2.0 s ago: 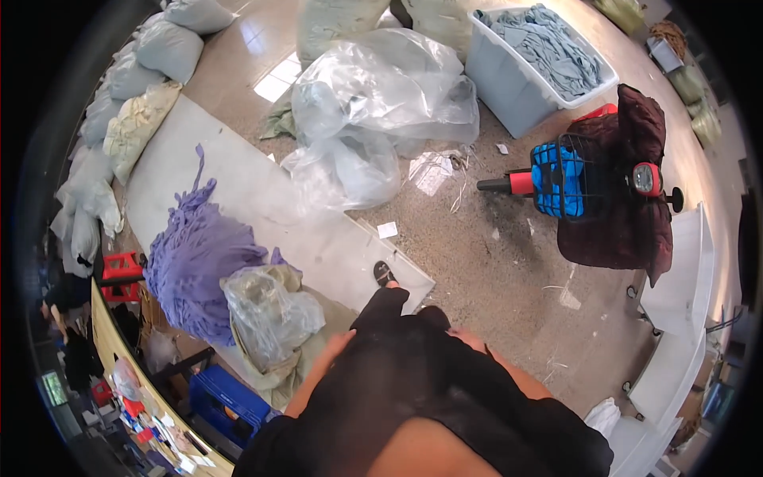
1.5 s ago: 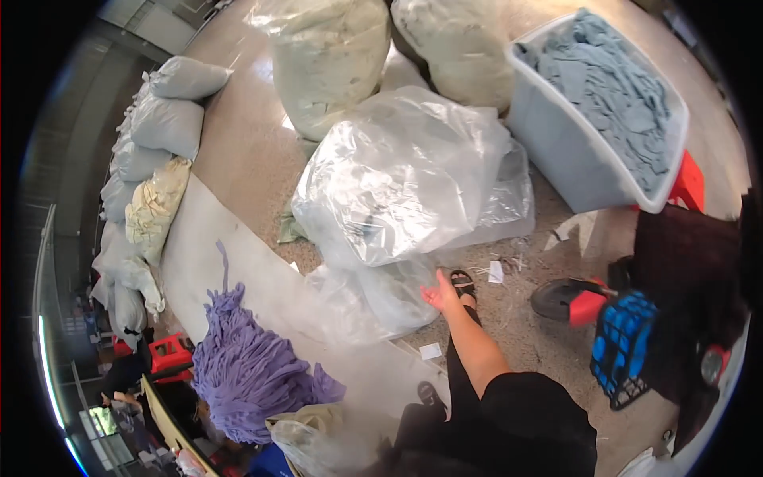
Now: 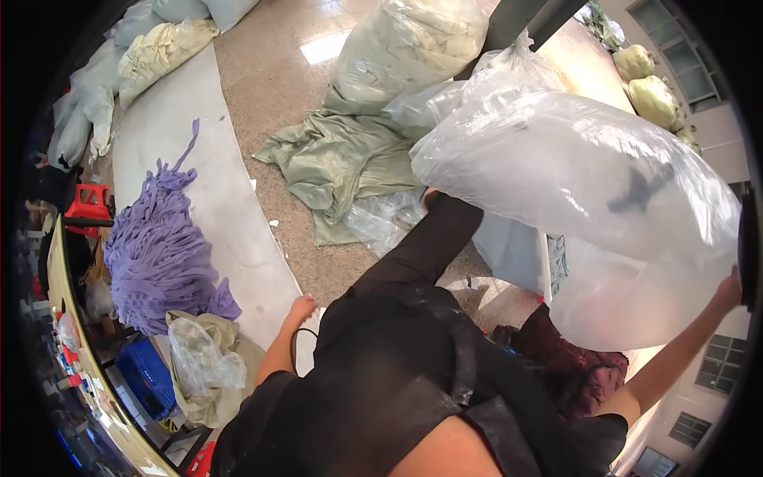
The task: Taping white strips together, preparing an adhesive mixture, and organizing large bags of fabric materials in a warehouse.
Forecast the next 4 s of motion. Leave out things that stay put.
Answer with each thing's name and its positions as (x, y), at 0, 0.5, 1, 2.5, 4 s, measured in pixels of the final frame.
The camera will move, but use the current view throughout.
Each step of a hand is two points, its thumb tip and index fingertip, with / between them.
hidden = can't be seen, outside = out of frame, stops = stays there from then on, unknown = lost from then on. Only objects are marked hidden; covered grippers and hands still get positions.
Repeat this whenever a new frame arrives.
large clear plastic bag: (590, 191) (611, 163) (552, 64) (503, 48) outside
left hand: (317, 304)/(315, 306) (300, 329)/(301, 330) (272, 274)/(272, 272) (356, 312)/(352, 314) (321, 442)/(316, 434)
right hand: (731, 257)/(730, 252) (705, 117)/(703, 113) (537, 108)/(530, 100) (559, 26)/(553, 22) unknown

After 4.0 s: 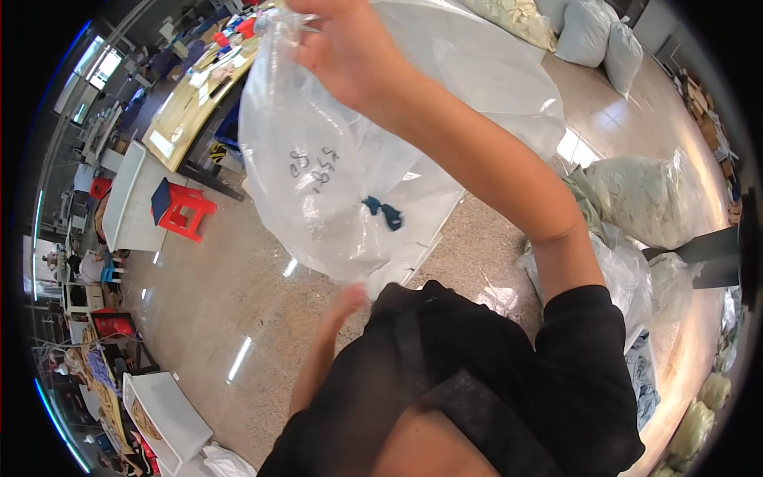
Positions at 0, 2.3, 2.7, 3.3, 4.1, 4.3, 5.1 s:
large clear plastic bag: (364, 167) (271, 341) (171, 320) (225, 305) (188, 322) (186, 307) (245, 330)
left hand: (362, 295)/(363, 288) (215, 443)/(215, 441) (136, 361)/(138, 362) (174, 402)/(175, 403) (162, 371)/(163, 372) (161, 362)/(160, 359) (221, 300)/(223, 291)
right hand: (282, 1)/(272, 10) (336, 380)/(338, 381) (190, 205)/(190, 207) (244, 321)/(245, 321) (182, 284)/(181, 286) (181, 314)/(181, 316) (207, 339)/(208, 340)

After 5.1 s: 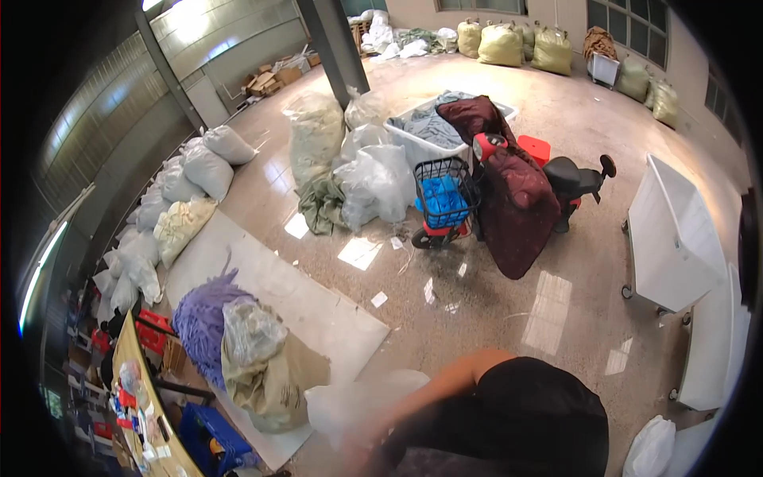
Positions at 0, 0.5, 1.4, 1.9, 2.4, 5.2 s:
large clear plastic bag: (358, 405) (318, 270) (371, 82) (364, 111) stops
green woven sack: (322, 203) (322, 203) (322, 203) (334, 195) (312, 180) (361, 476)
left hand: (343, 455)/(333, 451) (338, 276)/(338, 272) (326, 219)/(324, 218) (314, 209)/(309, 208) (294, 185)/(288, 188) outside
right hand: (364, 450)/(365, 449) (336, 246)/(340, 269) (345, 109)/(348, 99) (335, 187)/(340, 187) (277, 173)/(281, 176) (302, 324)/(299, 324)

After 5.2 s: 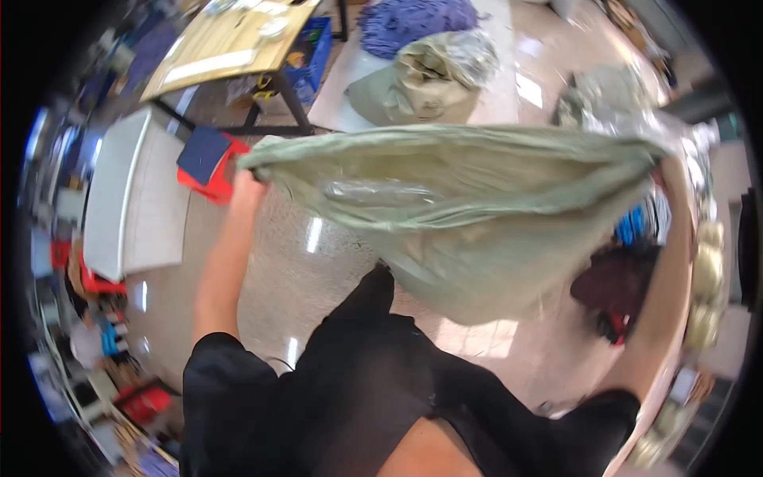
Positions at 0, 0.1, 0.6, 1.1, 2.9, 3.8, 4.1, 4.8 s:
green woven sack: (459, 209) (450, 187) (276, 128) (252, 250) (407, 127) stops
left hand: (259, 143)/(269, 139) (224, 98)/(233, 89) (96, 122)/(101, 112) (181, 308)/(184, 306) (276, 322)/(278, 322) (574, 129)/(573, 126) (515, 133)/(510, 131) (589, 44)/(587, 44)
right hand: (682, 182)/(676, 176) (652, 129)/(644, 122) (698, 211)/(692, 186) (413, 364)/(412, 356) (391, 406)/(399, 400) (611, 210)/(605, 204) (622, 142)/(622, 129) (634, 69)/(631, 70)

